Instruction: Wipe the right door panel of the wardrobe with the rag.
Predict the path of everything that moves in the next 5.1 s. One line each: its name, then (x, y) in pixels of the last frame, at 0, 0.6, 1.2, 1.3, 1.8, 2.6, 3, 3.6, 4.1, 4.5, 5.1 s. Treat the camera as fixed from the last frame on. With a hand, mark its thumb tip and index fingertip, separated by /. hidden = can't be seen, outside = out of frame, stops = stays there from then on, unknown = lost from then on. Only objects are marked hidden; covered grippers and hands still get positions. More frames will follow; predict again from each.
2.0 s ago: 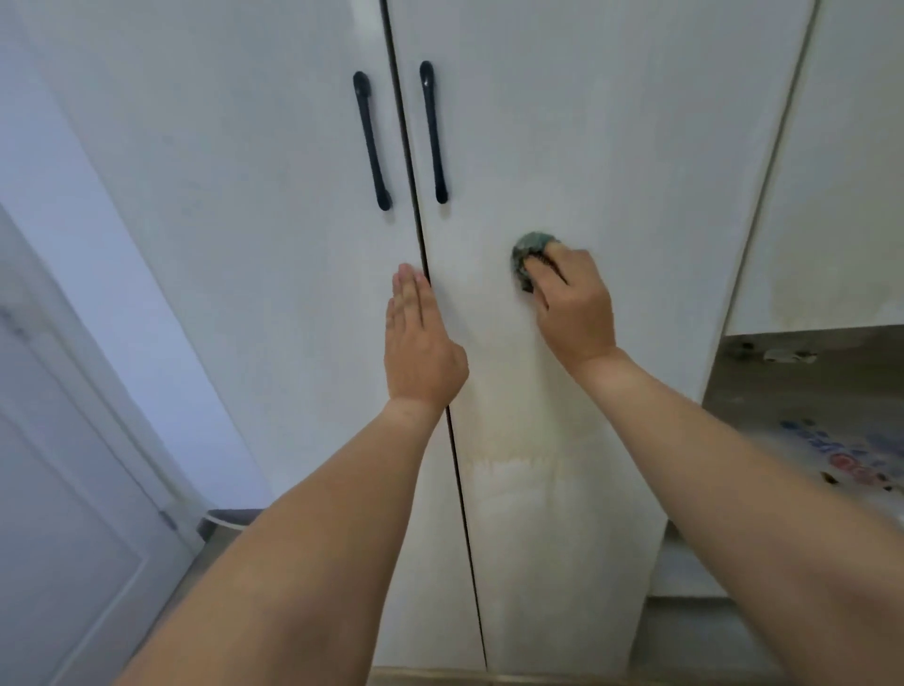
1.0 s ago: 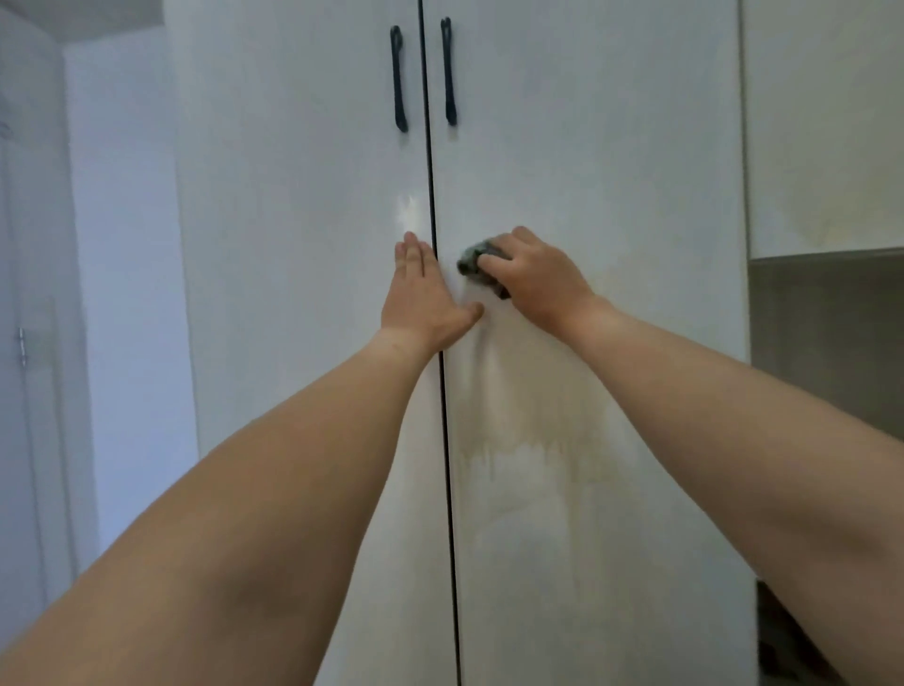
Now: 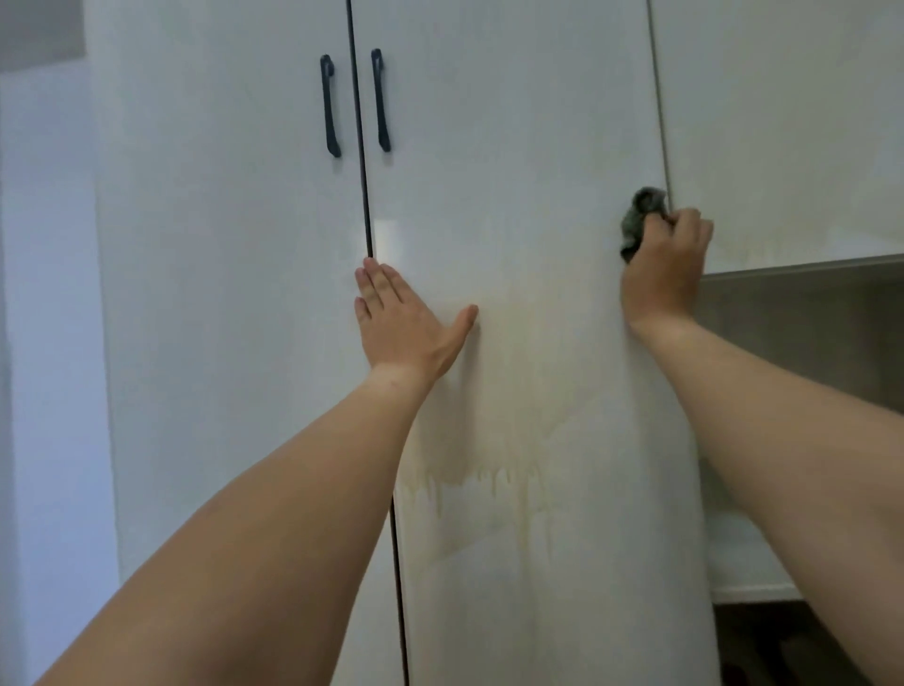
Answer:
grey-green rag: (643, 218) (482, 313) (402, 257) (394, 283) (383, 321) (443, 331) (513, 314) (656, 305) (495, 354) (409, 312) (391, 431)
left hand: (470, 305)/(377, 267) (415, 345)/(354, 288) (424, 391)/(341, 308) (424, 391)/(342, 308) (426, 390)/(342, 309) (429, 391)/(342, 313) (483, 405)/(399, 321) (488, 402)/(402, 320) (431, 463)/(348, 379) (426, 468)/(345, 381) (424, 461)/(343, 382)
right hand: (657, 244)/(663, 227) (509, 333)/(493, 313) (429, 277)/(421, 252) (420, 302)/(409, 282) (405, 333)/(399, 329) (460, 340)/(454, 327) (536, 336)/(515, 297) (669, 333)/(664, 310) (516, 378)/(500, 352) (433, 336)/(416, 319) (405, 449)/(397, 437)

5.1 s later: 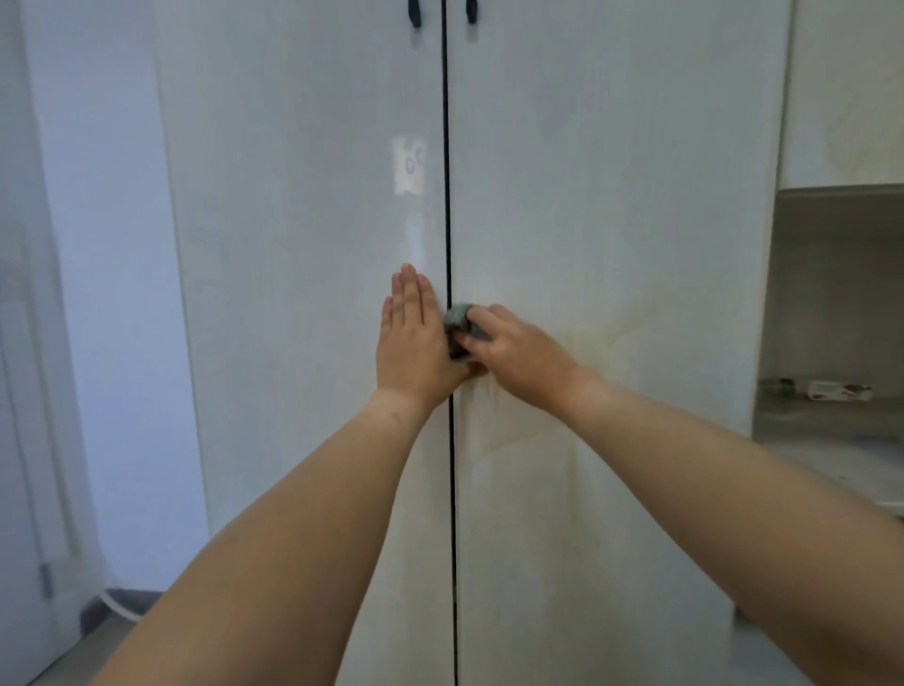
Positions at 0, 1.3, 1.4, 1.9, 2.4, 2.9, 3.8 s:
grey-green rag: (459, 328) (646, 301) (700, 272) (667, 339) (575, 397) (463, 415) (516, 407)
left hand: (489, 359)/(413, 277) (594, 384)/(496, 303) (598, 380)/(497, 303) (603, 378)/(499, 303) (518, 437)/(430, 347) (488, 446)/(425, 351) (510, 486)/(446, 381)
right hand: (473, 346)/(464, 334) (654, 312)/(652, 305) (700, 285)/(699, 278) (690, 359)/(673, 340) (591, 404)/(578, 407) (468, 429)/(471, 426) (530, 406)/(528, 407)

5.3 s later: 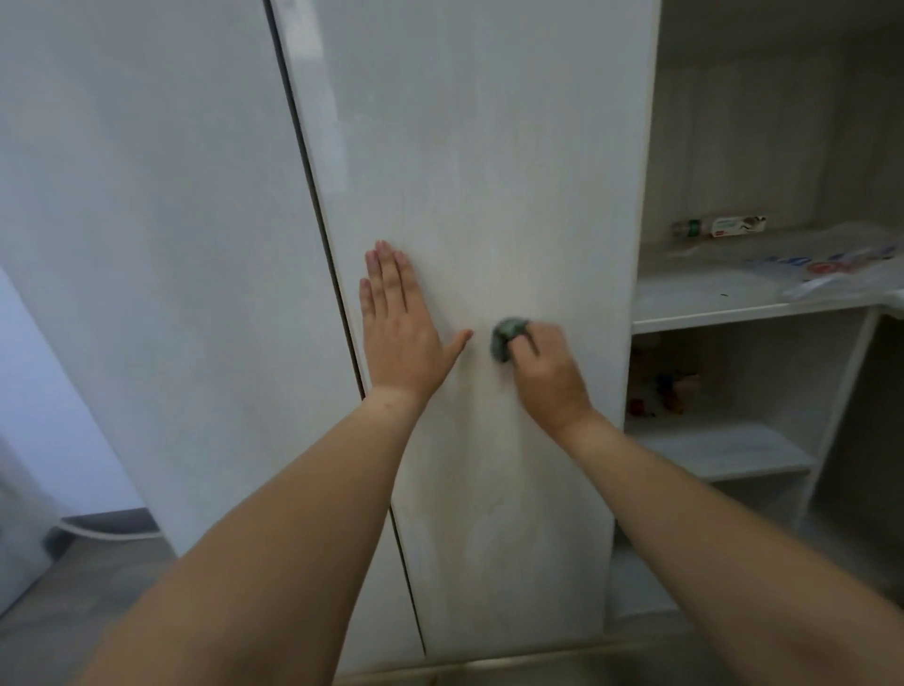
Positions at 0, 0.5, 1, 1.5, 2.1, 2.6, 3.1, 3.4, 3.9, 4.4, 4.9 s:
grey-green rag: (508, 338) (355, 367) (369, 419) (394, 408) (464, 301) (471, 281) (473, 409) (532, 400) (498, 424) (385, 398) (382, 430)
left hand: (468, 331)/(392, 260) (318, 370)/(303, 307) (322, 375)/(309, 311) (371, 421)/(341, 352) (416, 424)/(363, 357) (455, 434)/(385, 372) (452, 429)/(384, 374) (476, 439)/(411, 386) (472, 428)/(416, 385) (371, 443)/(359, 412) (356, 463)/(348, 427)
right hand: (525, 343)/(521, 337) (368, 364)/(373, 364) (379, 419)/(385, 423) (405, 406)/(407, 406) (486, 317)/(479, 310) (481, 297)/(477, 278) (477, 416)/(477, 411) (546, 412)/(536, 404) (507, 420)/(506, 422) (398, 400)/(390, 388) (384, 434)/(387, 429)

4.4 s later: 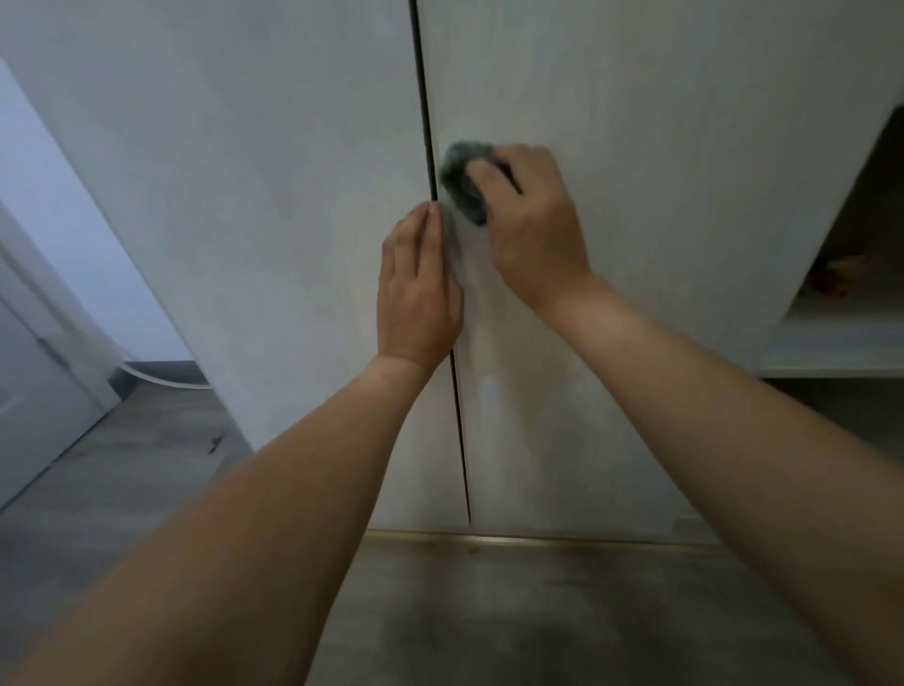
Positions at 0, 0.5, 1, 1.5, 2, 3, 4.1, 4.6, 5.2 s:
grey-green rag: (469, 178) (456, 236) (484, 321) (493, 350) (569, 283) (664, 193) (820, 202) (718, 319) (477, 337)
left hand: (440, 257)/(426, 208) (419, 279)/(410, 227) (472, 330)/(472, 309) (474, 356)/(480, 349) (552, 291)/(554, 286) (635, 199)/(647, 189) (778, 216)/(791, 204) (684, 334)/(695, 318) (460, 354)/(461, 342)
right hand: (487, 181)/(477, 161) (460, 239)/(463, 238) (498, 330)/(493, 314) (515, 358)/(503, 356) (586, 291)/(579, 291) (661, 209)/(666, 189) (835, 213)/(827, 189) (725, 332)/(747, 310) (486, 342)/(486, 343)

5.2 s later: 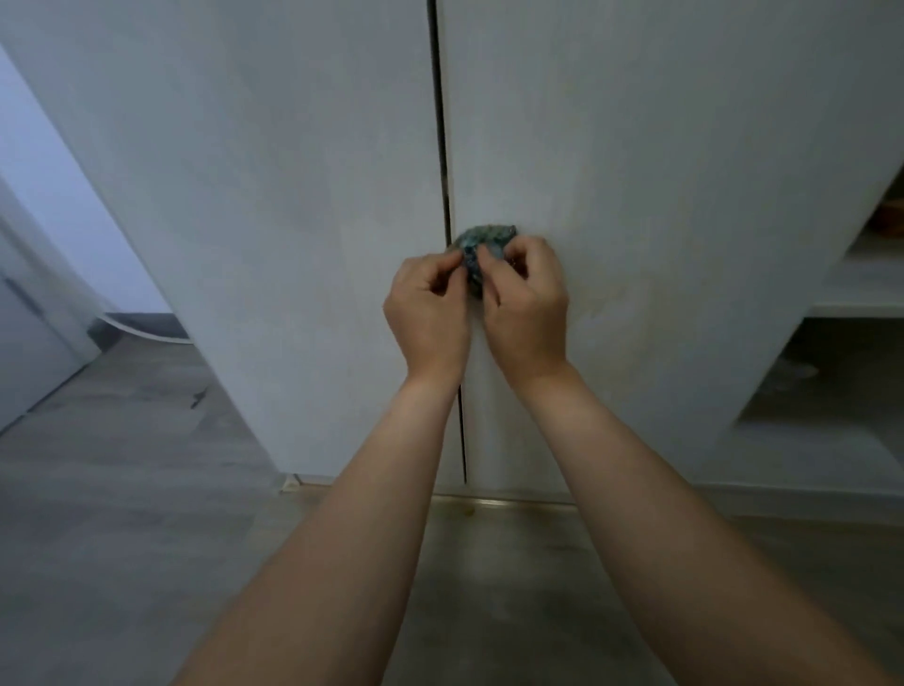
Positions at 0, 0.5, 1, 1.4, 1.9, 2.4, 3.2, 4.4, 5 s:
grey-green rag: (483, 250) (502, 289) (555, 198) (580, 277) (611, 334) (641, 355) (854, 212) (481, 369) (537, 415)
left hand: (462, 271)/(464, 257) (487, 314)/(488, 301) (529, 233)/(530, 208) (554, 296)/(559, 280) (588, 344)/(596, 332) (620, 371)/(628, 358) (805, 252)/(811, 229) (466, 388)/(469, 385) (523, 426)/(526, 416)
right hand: (494, 254)/(493, 257) (513, 298)/(509, 297) (565, 212)/(562, 199) (584, 295)/(581, 273) (622, 345)/(615, 333) (655, 366)/(648, 361) (868, 241)/(861, 223) (487, 379)/(485, 380) (547, 422)/(545, 422)

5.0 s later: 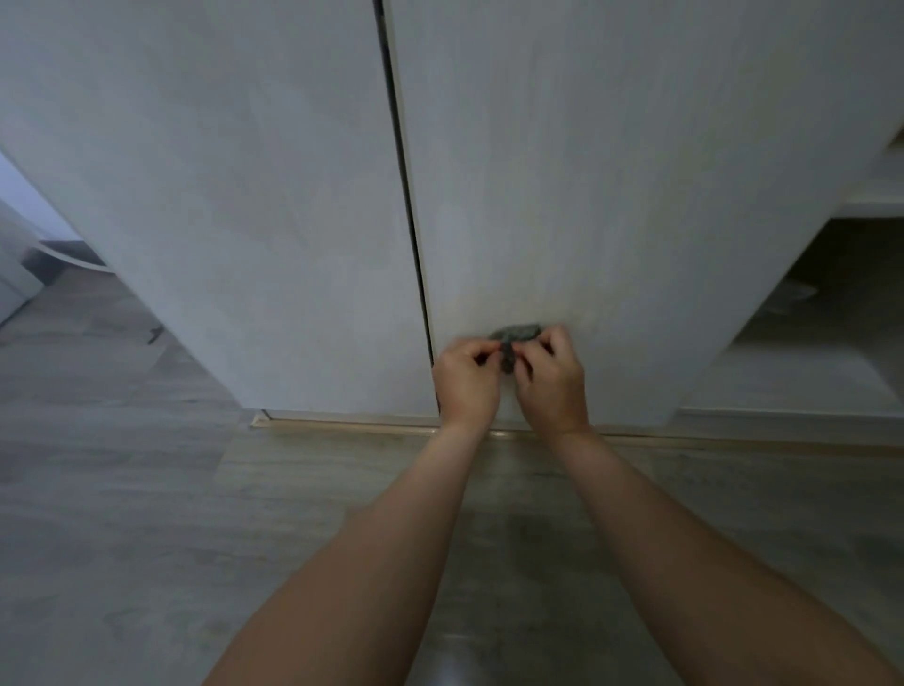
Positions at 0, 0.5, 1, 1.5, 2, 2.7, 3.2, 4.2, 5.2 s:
grey-green rag: (513, 341) (577, 332) (638, 298) (735, 317) (603, 369) (456, 391) (484, 348) (514, 406) (571, 374)
left hand: (497, 353)/(501, 342) (556, 349)/(561, 338) (617, 323)/(622, 314) (709, 337)/(718, 323) (600, 390)/(601, 388) (454, 410)/(451, 401) (468, 370)/(467, 351) (510, 427)/(512, 412) (553, 391)/(554, 379)
right hand: (523, 348)/(521, 348) (587, 340)/(583, 342) (657, 309)/(648, 314) (747, 332)/(742, 333) (620, 390)/(612, 368) (462, 408)/(462, 409) (492, 361)/(490, 360) (523, 417)/(521, 421) (582, 384)/(578, 377)

